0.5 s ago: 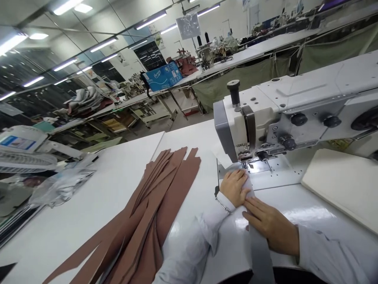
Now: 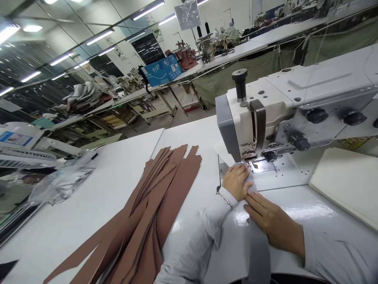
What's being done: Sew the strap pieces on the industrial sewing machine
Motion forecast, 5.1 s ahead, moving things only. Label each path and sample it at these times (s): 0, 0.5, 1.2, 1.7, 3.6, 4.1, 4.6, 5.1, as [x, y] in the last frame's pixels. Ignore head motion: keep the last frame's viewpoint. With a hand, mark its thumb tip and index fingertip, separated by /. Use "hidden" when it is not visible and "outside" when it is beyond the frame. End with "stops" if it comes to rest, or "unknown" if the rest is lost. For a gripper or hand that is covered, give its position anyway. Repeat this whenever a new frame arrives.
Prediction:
brown strap with grey underside: [256, 233] [256, 234] [254, 232] [253, 231] hidden hidden hidden [254, 276]
white backing sheet: hidden hidden hidden hidden [362, 188] [366, 195] [228, 216] [228, 221]
left hand: [252, 184]/[252, 171] [256, 195]/[253, 182] [254, 188]/[250, 177] [250, 173]/[246, 167] [370, 219]/[368, 225] [376, 238]/outside [220, 242]/[224, 244] [255, 208]/[255, 188]
right hand: [259, 219]/[244, 208] [255, 232]/[243, 221] stops

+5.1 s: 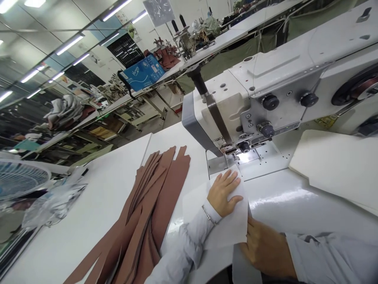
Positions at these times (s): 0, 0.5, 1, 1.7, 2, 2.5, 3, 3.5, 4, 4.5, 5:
brown strap with grey underside: [243, 260] [243, 259] [242, 256] [241, 254] [240, 253] [239, 250] [237, 248] [238, 243] [240, 231] [239, 222] [236, 220]
white backing sheet: [217, 215] [218, 204] [217, 203] [215, 202] [215, 202] [215, 202] [215, 202] [214, 197] [212, 185] [211, 175] [208, 173]
left hand: [243, 198]/[242, 179] [244, 194]/[241, 176] [244, 193]/[241, 175] [245, 194]/[240, 176] [243, 195]/[239, 177] [243, 195]/[239, 177] [244, 196]/[239, 177] [247, 190]/[239, 174] [231, 194]/[239, 177] [230, 183]/[237, 170] [231, 181]/[237, 169]
right hand: [239, 242]/[237, 242] [237, 242]/[231, 233] [238, 239]/[229, 231] [236, 237]/[230, 231] [235, 237]/[230, 231] [235, 236]/[230, 231] [235, 236]/[229, 232] [236, 229]/[230, 226] [242, 227]/[233, 220] [239, 212]/[230, 203] [236, 208]/[228, 198]

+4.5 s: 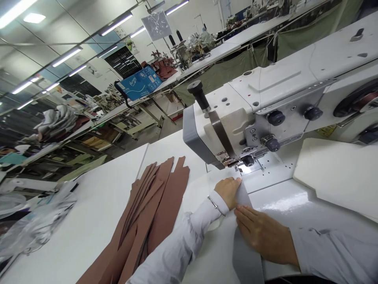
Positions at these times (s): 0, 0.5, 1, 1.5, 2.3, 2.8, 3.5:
brown strap with grey underside: [246, 241] [243, 239] [243, 230] [246, 222] [241, 202] [239, 189] [234, 174]
white backing sheet: [213, 188] [209, 185] [205, 182] [205, 176] [201, 170] [202, 170] [196, 155]
left hand: [233, 196]/[239, 181] [234, 193]/[239, 180] [236, 184]/[237, 183] [237, 182]/[237, 182] [233, 177]/[235, 174] [238, 183]/[237, 176] [238, 177]/[234, 173]
right hand: [245, 229]/[235, 219] [241, 224]/[232, 214] [242, 221]/[231, 211] [236, 223]/[230, 212] [252, 232]/[238, 227] [246, 214]/[234, 211] [234, 205]/[225, 200]

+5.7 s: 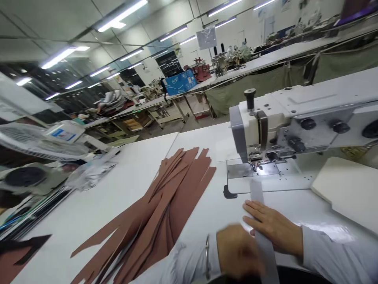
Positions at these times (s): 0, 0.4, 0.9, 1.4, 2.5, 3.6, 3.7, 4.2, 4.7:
brown strap with grey underside: [262, 233] [262, 226] [260, 225] [261, 226] [258, 227] [253, 184] [252, 184] [254, 179] [256, 207]
white backing sheet: hidden hidden hidden hidden hidden outside outside outside [237, 207]
left hand: [259, 237]/[264, 234] [260, 186]/[259, 179] [259, 183]/[258, 177] [260, 186]/[258, 180] [257, 184]/[256, 175] [342, 198]/[350, 205] [348, 197]/[351, 202] [351, 200]/[350, 198] [211, 217]/[222, 225]
right hand: [251, 229]/[242, 219] [263, 214]/[249, 204] [264, 213]/[248, 201] [261, 221]/[248, 212] [260, 222]/[247, 212] [258, 238]/[259, 242] [258, 238]/[258, 241] [257, 234]/[256, 235] unknown

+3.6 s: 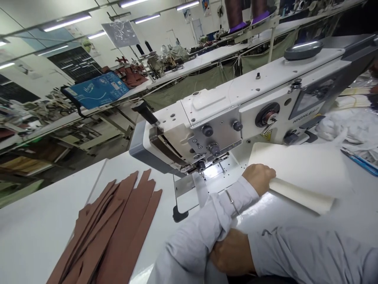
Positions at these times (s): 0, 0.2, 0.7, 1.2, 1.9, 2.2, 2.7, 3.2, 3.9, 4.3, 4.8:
brown strap with grey underside: [202, 196] [202, 195] [201, 190] [206, 222] outside outside outside outside [211, 280] [210, 264] [210, 264]
white backing sheet: [307, 174] [306, 173] [302, 172] [185, 234] [180, 241] [181, 242] [180, 243] [180, 245] [178, 246] [176, 229] [174, 226]
left hand: [265, 180]/[271, 182] [268, 177]/[270, 180] [269, 180]/[269, 178] [147, 274]/[166, 273] [208, 223]/[205, 204] [206, 227]/[209, 209] [206, 224]/[209, 211] [208, 225]/[210, 212] [211, 222]/[207, 211] [208, 209]/[204, 200] [213, 209]/[205, 198]

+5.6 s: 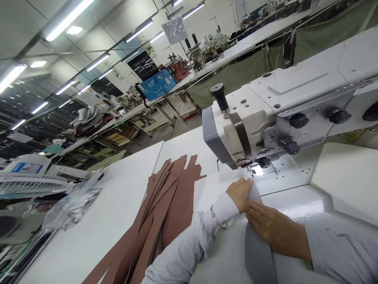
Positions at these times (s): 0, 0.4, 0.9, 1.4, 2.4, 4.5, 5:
brown strap with grey underside: [258, 241] [253, 236] [253, 226] [253, 220] [251, 192] hidden [224, 165]
white backing sheet: [216, 196] [216, 188] [216, 183] [214, 177] [213, 173] [210, 155] [203, 152]
left hand: [249, 200]/[251, 184] [249, 194]/[251, 180] [247, 188]/[250, 187] [249, 181]/[250, 182] [247, 179]/[250, 177] [234, 160]/[240, 154] [212, 172]/[215, 158]
right hand: [257, 228]/[244, 216] [252, 224]/[241, 213] [252, 226]/[242, 217] [249, 217]/[240, 206] [245, 221]/[237, 208] [236, 221]/[238, 212] [238, 217]/[240, 214]

